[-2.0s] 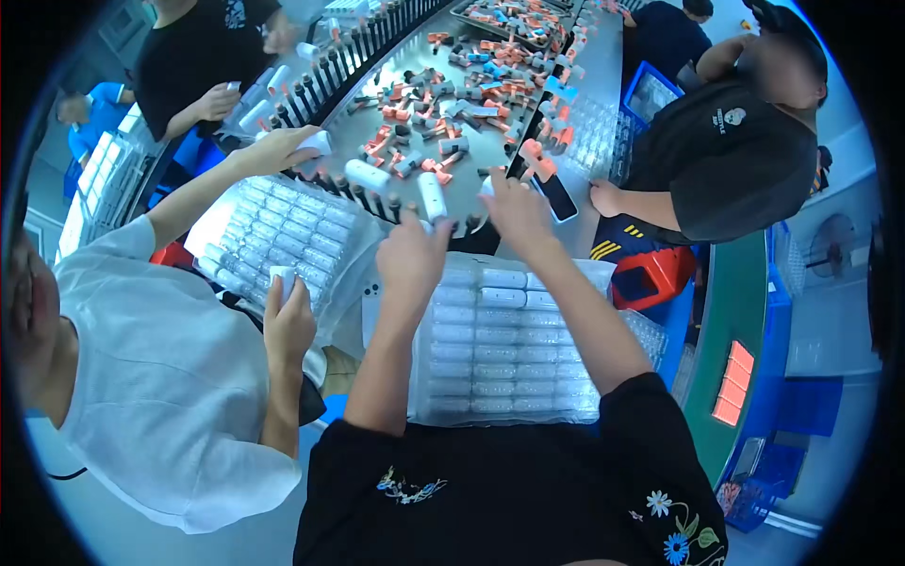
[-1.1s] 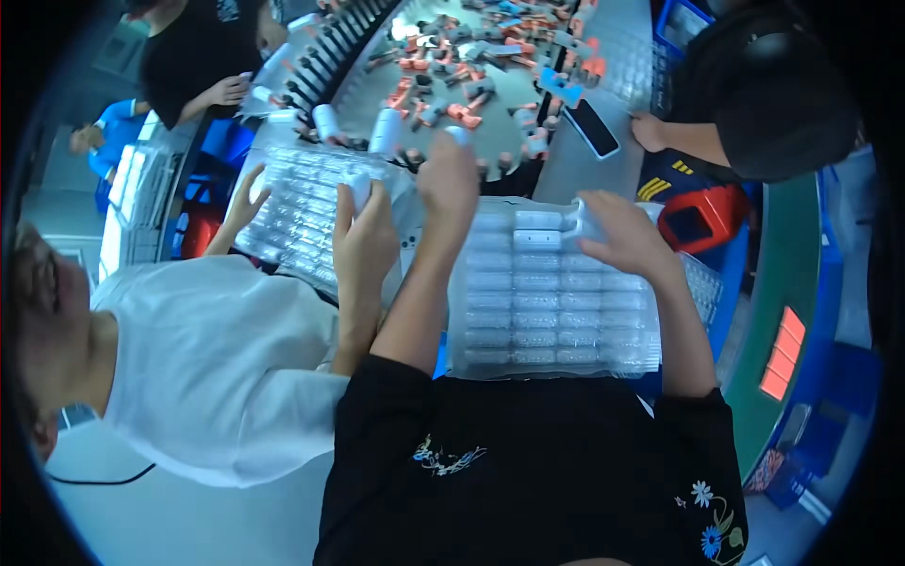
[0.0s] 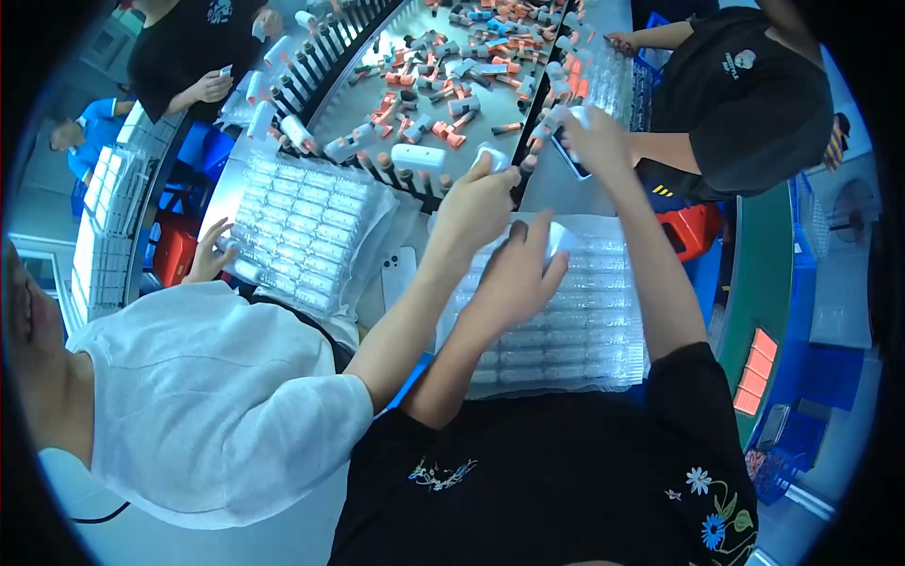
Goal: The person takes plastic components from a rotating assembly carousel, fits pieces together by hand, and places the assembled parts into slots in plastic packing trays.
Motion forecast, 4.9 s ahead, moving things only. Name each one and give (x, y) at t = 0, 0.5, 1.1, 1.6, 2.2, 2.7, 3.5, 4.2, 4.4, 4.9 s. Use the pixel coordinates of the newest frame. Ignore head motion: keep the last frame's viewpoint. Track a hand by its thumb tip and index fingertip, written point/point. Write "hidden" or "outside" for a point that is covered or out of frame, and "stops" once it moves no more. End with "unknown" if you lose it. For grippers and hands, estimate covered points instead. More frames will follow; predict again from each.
clear plastic tray with liner: (549, 304) (549, 304) (549, 304) (549, 304) (537, 302) (645, 415) hidden hidden hidden hidden
clear plastic tray with liner: hidden hidden hidden hidden hidden hidden (652, 463) (535, 317) (532, 307) (532, 307)
white plastic shell: (557, 241) (531, 135) (452, 152) hidden hidden hidden hidden hidden hidden hidden
white plastic shell: hidden hidden hidden hidden hidden hidden hidden (471, 382) (471, 382) (463, 145)
left hand: (562, 259)/(545, 218) (538, 145)/(504, 121) (473, 162)/(441, 164) (460, 150)/(449, 146) (423, 275)/(416, 273) (466, 266)/(447, 243) unknown
right hand: (558, 114)/(576, 125) (531, 237)/(538, 210) (602, 314)/(604, 299) (649, 348)/(655, 337) (622, 304)/(619, 308) (636, 378)/(662, 340) (669, 388)/(677, 392) (600, 383)/(595, 356) (600, 372)/(595, 344) (567, 147)/(581, 145)

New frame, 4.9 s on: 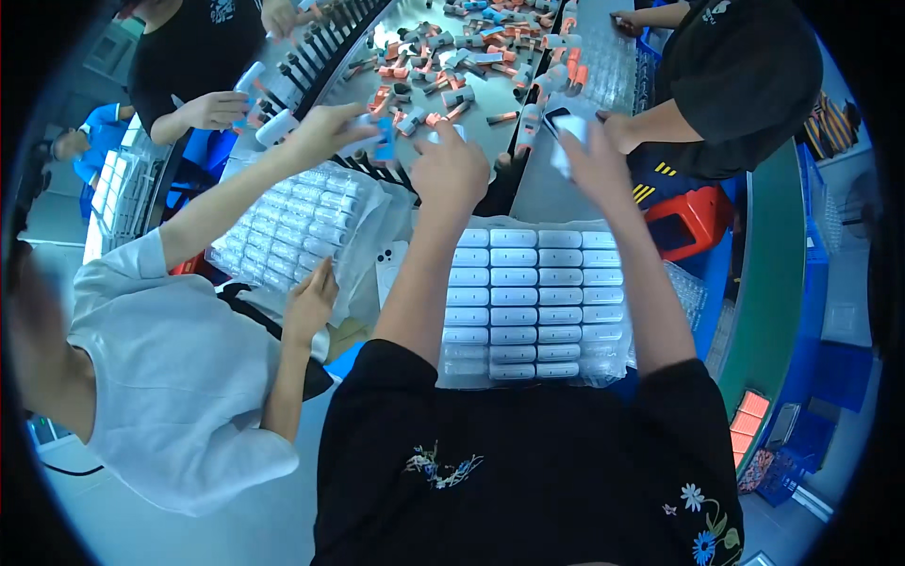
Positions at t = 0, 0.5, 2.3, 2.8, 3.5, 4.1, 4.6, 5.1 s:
white plastic shell: (450, 136) (364, 147) hidden hidden hidden hidden hidden hidden
white plastic shell: (568, 144) (554, 181) hidden hidden hidden hidden hidden hidden
white plastic shell: hidden hidden (439, 235) (360, 134) (284, 133) hidden hidden hidden
white plastic shell: hidden hidden (584, 257) (458, 138) (342, 142) hidden hidden hidden
white plastic shell: hidden hidden hidden hidden (497, 123) (406, 141) (337, 138) hidden
left hand: (468, 149)/(436, 134) (501, 198)/(473, 193) (476, 238)/(431, 198) (407, 136)/(373, 127) (444, 148)/(436, 135) (412, 201)/(392, 197) (502, 339)/(495, 316) (469, 324)/(470, 310)
right hand: (560, 135)/(577, 133) (535, 182)/(553, 163) (586, 267)/(611, 222) (452, 152)/(482, 130) (500, 128)/(515, 108) (415, 162)/(422, 123) (564, 304)/(566, 284) (588, 325)/(580, 298)

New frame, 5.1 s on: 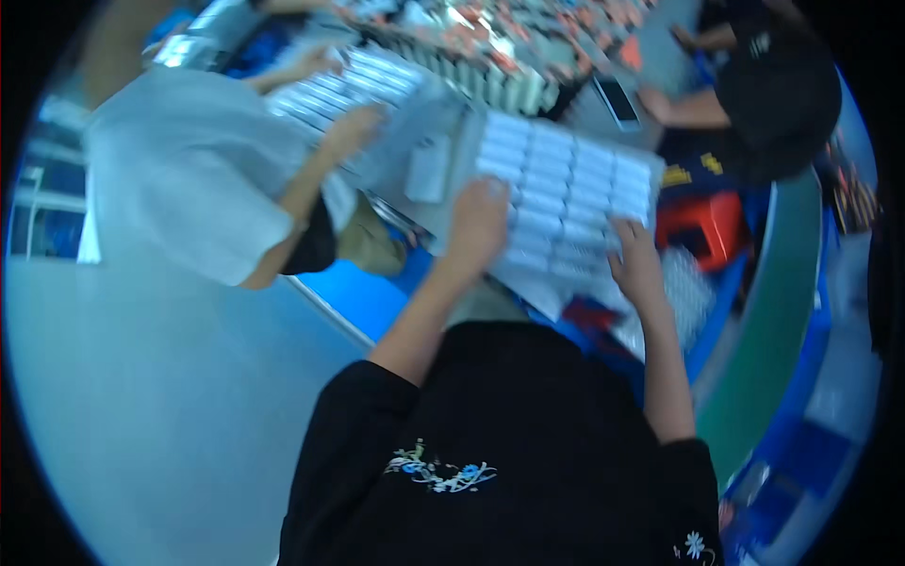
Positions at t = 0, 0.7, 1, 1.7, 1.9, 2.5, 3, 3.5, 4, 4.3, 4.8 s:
white plastic shell: hidden (518, 111) (522, 51) (447, 11) (447, 11) hidden hidden hidden hidden hidden hidden
white plastic shell: hidden (642, 222) (629, 135) (580, 107) (610, 60) (507, 72) (450, 42) hidden hidden hidden hidden
white plastic shell: hidden hidden hidden (546, 47) (560, 70) hidden hidden hidden hidden hidden hidden
white plastic shell: hidden hidden hidden hidden hidden hidden hidden hidden hidden (544, 74) (526, 10)
white plastic shell: hidden hidden hidden hidden hidden hidden hidden hidden hidden (584, 190) (596, 18)
left hand: (502, 212)/(506, 199) (534, 135)/(512, 104) (534, 59)/(501, 49) (542, 59)/(530, 39) (559, 78)/(558, 61) (484, 80)/(466, 67) (552, 249)/(554, 219) (549, 237)/(555, 208) (552, 229)/(556, 212) (557, 137)/(560, 95) (535, 60)/(527, 21)
right hand: (614, 254)/(612, 221) (634, 236)/(647, 203) (630, 114)/(625, 123) (555, 99)/(577, 85) (592, 53)/(608, 48) (503, 70)/(516, 52) (609, 215)/(612, 198) (597, 242)/(602, 215) (582, 259)/(587, 221) (590, 242)/(602, 209) (609, 65)/(609, 40)

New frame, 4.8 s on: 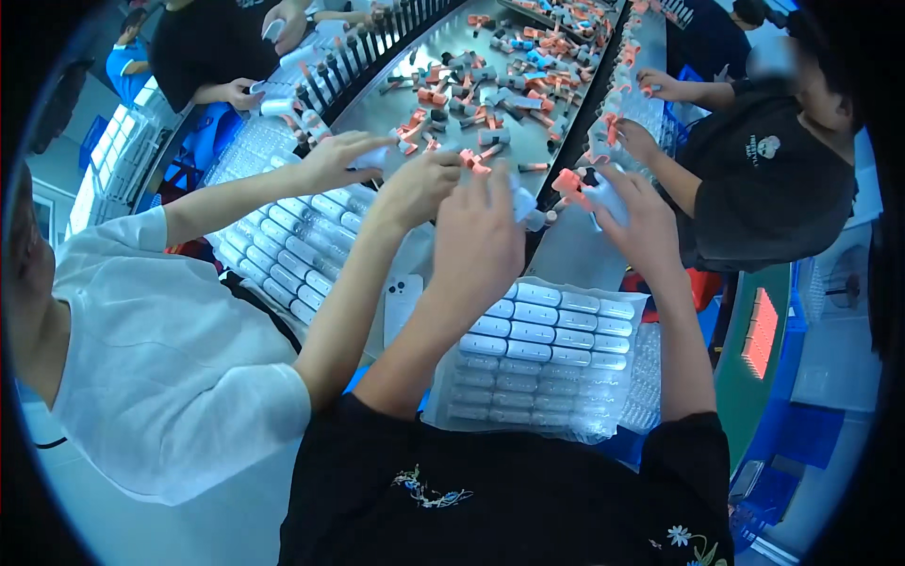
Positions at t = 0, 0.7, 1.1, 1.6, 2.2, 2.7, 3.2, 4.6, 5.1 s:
white plastic shell: (518, 205) (565, 183) (554, 221) (586, 206) (532, 214) (453, 179) (391, 155) hidden hidden
white plastic shell: (605, 198) (472, 198) (472, 198) (472, 198) hidden hidden hidden hidden hidden
white plastic shell: hidden (598, 298) (546, 184) hidden hidden hidden hidden hidden hidden
white plastic shell: hidden hidden hidden (615, 359) (615, 359) (615, 359) (526, 193) hidden hidden
white plastic shell: hidden hidden hidden hidden hidden hidden hidden (537, 276) (483, 117)
white plastic shell: hidden hidden hidden hidden hidden hidden hidden (659, 255) (621, 228)
left hand: (515, 222)/(506, 167) (557, 217)/(561, 170) (531, 237)/(523, 187) (551, 210)/(583, 200) (521, 217)/(492, 204) (451, 195)/(428, 186) (477, 346)/(491, 316) (533, 310)/(529, 285) (501, 126)/(458, 115)
right hand: (598, 207)/(600, 171) (583, 293)/(595, 275) (542, 190)/(562, 189) (552, 370)/(558, 349) (612, 366)/(616, 344) (607, 359)/(603, 335) (520, 230)/(514, 187) (638, 291)/(638, 253) (617, 213)/(601, 219)

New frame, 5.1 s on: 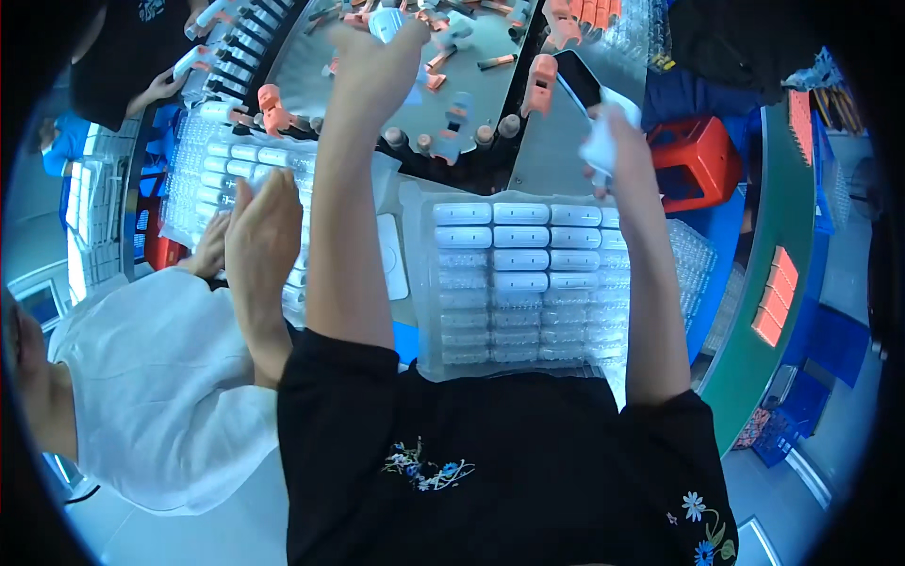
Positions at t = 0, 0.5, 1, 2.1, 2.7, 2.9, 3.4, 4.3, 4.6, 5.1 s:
white plastic shell: (387, 28) (485, 45) (440, 288) (509, 109) (450, 107) (417, 100) (312, 116) hidden hidden hidden
white plastic shell: (608, 134) (487, 149) (332, 111) hidden hidden hidden hidden hidden hidden hidden
white plastic shell: hidden (517, 105) (478, 308) hidden (476, 134) (470, 158) (456, 218) (299, 116) (266, 97) hidden
white plastic shell: hidden hidden (571, 89) (152, 195) (152, 195) (152, 195) hidden hidden hidden hidden
white plastic shell: hidden hidden hidden hidden hidden hidden hidden (574, 283) (574, 283) (599, 215)
left hand: (416, 30)/(369, 34) (528, 56)/(502, 49) (423, 259)/(500, 255) (520, 125)/(479, 87) (478, 107)/(438, 133) (446, 99)/(416, 122) (469, 219)/(435, 189) (310, 66)/(298, 72) (294, 77)/(282, 91) (284, 155)/(272, 157)
right hand: (606, 108)/(589, 115) (458, 178)/(486, 134) (539, 81)/(577, 81) (604, 310)/(603, 297) (584, 324)/(582, 307) (582, 326)/(579, 309) (618, 303)/(620, 288) (596, 290)/(596, 265) (588, 290)/(582, 259) (596, 227)/(609, 168)

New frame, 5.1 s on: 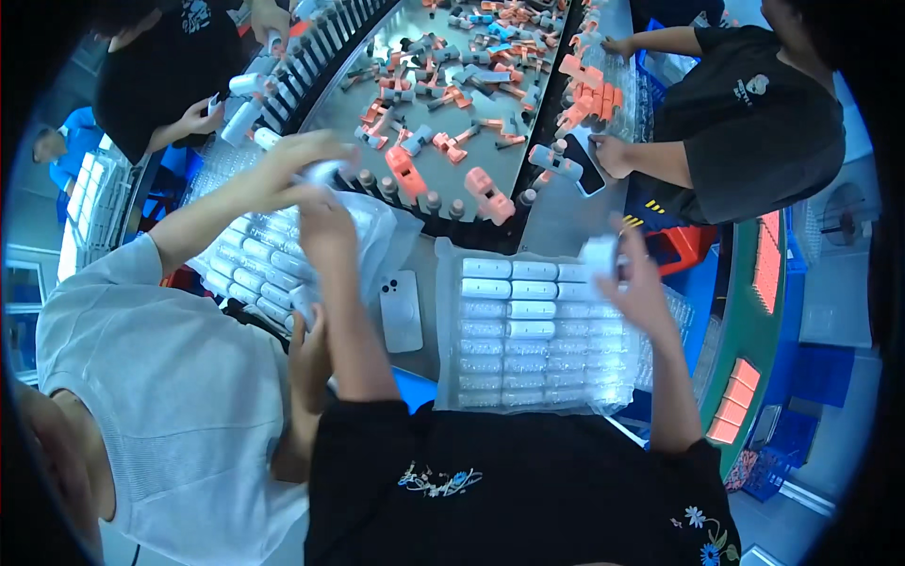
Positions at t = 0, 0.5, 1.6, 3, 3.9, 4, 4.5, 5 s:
white plastic shell: (601, 263) (547, 157) (435, 175) hidden hidden hidden hidden hidden
white plastic shell: (485, 287) hidden (518, 166) hidden hidden hidden hidden hidden
white plastic shell: hidden hidden hidden (631, 168) (532, 167) (487, 160) (412, 171) (412, 171)
white plastic shell: hidden hidden hidden hidden hidden hidden (513, 213) (484, 203)
white plastic shell: (533, 270) (533, 270) (533, 270) (533, 270) (522, 293) (520, 296) (513, 312) (492, 317)
left hand: (318, 197)/(305, 197) (488, 295)/(490, 266) (525, 166)/(494, 161) (469, 158)/(443, 155) (530, 287)/(535, 267) (531, 283)/(539, 264) (516, 330)/(513, 292) (492, 332)/(491, 296)
right hand: (595, 277)/(605, 228) (537, 171)/(567, 150) (598, 362)/(601, 347) (621, 164)/(630, 136) (558, 178)/(526, 174) (505, 187)/(476, 169) (500, 234)/(518, 193) (491, 207)/(475, 181)

